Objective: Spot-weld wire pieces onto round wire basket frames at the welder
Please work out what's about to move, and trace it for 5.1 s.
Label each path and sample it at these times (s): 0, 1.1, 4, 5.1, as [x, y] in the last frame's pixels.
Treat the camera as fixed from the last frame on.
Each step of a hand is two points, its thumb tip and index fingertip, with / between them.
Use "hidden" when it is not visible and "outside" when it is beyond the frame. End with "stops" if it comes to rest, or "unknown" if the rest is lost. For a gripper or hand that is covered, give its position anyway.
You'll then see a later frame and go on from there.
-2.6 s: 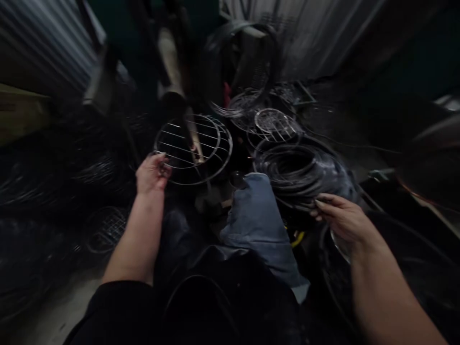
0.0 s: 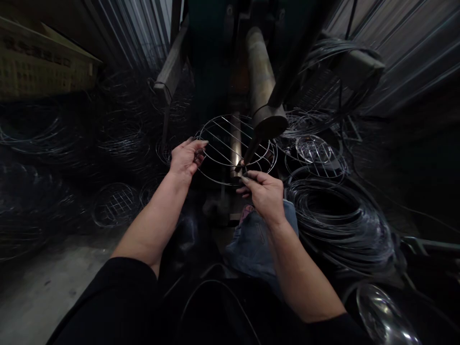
round wire basket frame: [236, 149] [237, 151] [233, 157] [238, 160]
short wire pieces: [242, 174] [242, 175] hidden [289, 241]
left hand: [208, 142]/[197, 138] [207, 142]/[197, 138] [207, 170]/[210, 172] [211, 166]/[201, 159]
right hand: [242, 176]/[242, 175] [241, 176]/[242, 174] [396, 324]/[405, 325] [287, 238]/[290, 238]

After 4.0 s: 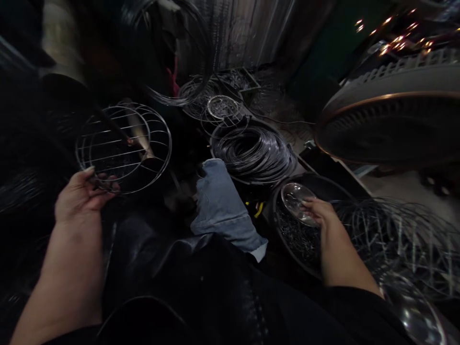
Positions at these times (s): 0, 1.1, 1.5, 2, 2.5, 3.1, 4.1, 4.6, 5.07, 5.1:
round wire basket frame: [124, 149] [124, 149] [126, 150] [112, 146] [104, 138] [110, 140] [112, 141] [113, 142] [112, 145] [111, 145]
short wire pieces: hidden [212, 192] [203, 186] [142, 175] [132, 157] [137, 162] [137, 157] [136, 160] [144, 160] [143, 159]
left hand: [100, 173]/[104, 173] [96, 167]/[89, 165] [95, 168]/[88, 167] [82, 167]/[75, 164] [83, 159]/[77, 157] [83, 155]/[78, 155] [85, 150]/[79, 150] [86, 150]/[80, 151] [77, 148]/[79, 151] [75, 146]/[78, 149]
right hand: [301, 203]/[304, 200] [208, 191]/[214, 190] [199, 186]/[201, 180] [140, 175]/[141, 173] [132, 163]/[138, 162] [134, 163]/[139, 161] [134, 158]/[139, 155] [133, 160]/[139, 159] [135, 158]/[142, 157] [135, 159]/[140, 155]

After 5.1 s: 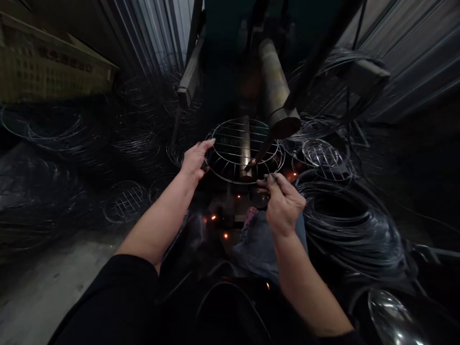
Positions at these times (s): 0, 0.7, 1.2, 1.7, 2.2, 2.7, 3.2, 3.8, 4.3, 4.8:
round wire basket frame: [244, 150] [240, 149] [245, 149] [245, 147] [245, 147] [247, 149] [247, 150] [234, 191] [226, 184] [233, 194]
short wire pieces: [270, 177] [247, 170] [255, 173] [254, 169] [255, 169] [255, 175] [254, 176] hidden hidden hidden
left hand: [218, 139]/[209, 139] [218, 146]/[205, 137] [222, 148]/[209, 137] [221, 145]/[207, 135] [222, 144]/[205, 136] [222, 144]/[206, 136] [223, 146]/[211, 136] [200, 197]/[195, 169] [197, 193]/[193, 162] [204, 200]/[205, 176]
right hand: [265, 175]/[265, 172] [244, 170]/[244, 170] [255, 175]/[256, 174] [255, 171]/[256, 170] [255, 169]/[255, 169] [252, 177]/[250, 172] [252, 182]/[251, 176] [296, 223]/[298, 212] [279, 218]/[285, 206] [285, 220]/[292, 211]

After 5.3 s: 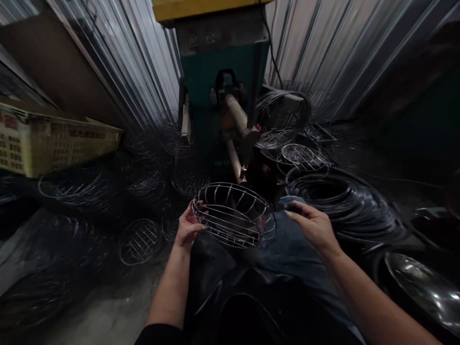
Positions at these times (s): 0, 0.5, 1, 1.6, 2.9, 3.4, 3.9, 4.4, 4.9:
round wire basket frame: [233, 214] [223, 210] [214, 194] [235, 196] [239, 191] [246, 183] [248, 182] [246, 182] [244, 181]
left hand: [206, 227]/[196, 201] [205, 228]/[197, 208] [202, 218]/[202, 214] [231, 220]/[234, 222] [246, 199]/[233, 192] [251, 186]/[243, 184] [251, 185]/[245, 184] [248, 184]/[243, 184] [238, 183]/[237, 185]
right hand: [286, 211]/[288, 203] [287, 219]/[285, 211] [279, 223]/[277, 217] [255, 200]/[255, 195] [257, 187]/[254, 186] [258, 171]/[255, 169] [267, 178]/[268, 174] [264, 173]/[263, 171] [255, 171]/[256, 169]

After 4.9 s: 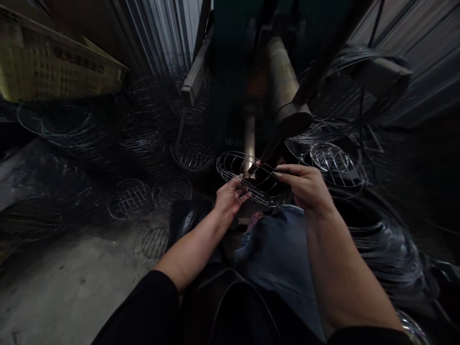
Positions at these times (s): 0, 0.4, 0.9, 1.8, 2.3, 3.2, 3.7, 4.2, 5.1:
left hand: [242, 178]/[240, 179] [243, 177]/[242, 180] [237, 180]/[239, 187] [249, 188]/[238, 170] [252, 191]/[242, 173] [248, 188]/[236, 170] [250, 189]/[235, 172] [250, 188]/[234, 172] [248, 186]/[235, 175]
right hand: [270, 172]/[272, 169] [282, 180]/[283, 176] [283, 176]/[283, 172] [281, 178]/[284, 174] [287, 183]/[287, 180] [286, 193]/[289, 188] [286, 190]/[290, 184] [284, 185]/[285, 181] [275, 172]/[278, 172]

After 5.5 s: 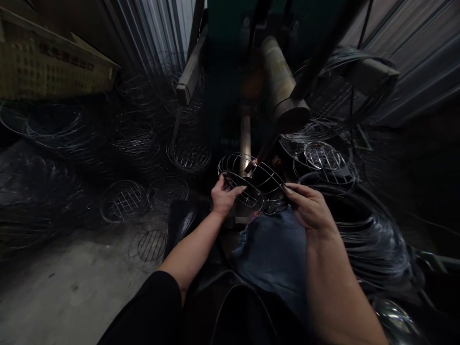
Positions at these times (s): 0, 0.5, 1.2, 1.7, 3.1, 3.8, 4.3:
left hand: [245, 187]/[233, 176] [245, 188]/[234, 176] [242, 185]/[234, 182] [240, 185]/[232, 185] [253, 200]/[254, 186] [250, 197]/[245, 182] [246, 187]/[241, 175]
right hand: [285, 191]/[286, 185] [284, 190]/[285, 186] [275, 176]/[274, 173] [272, 171]/[272, 170] [286, 196]/[290, 189] [277, 185]/[280, 180] [270, 173]/[272, 169]

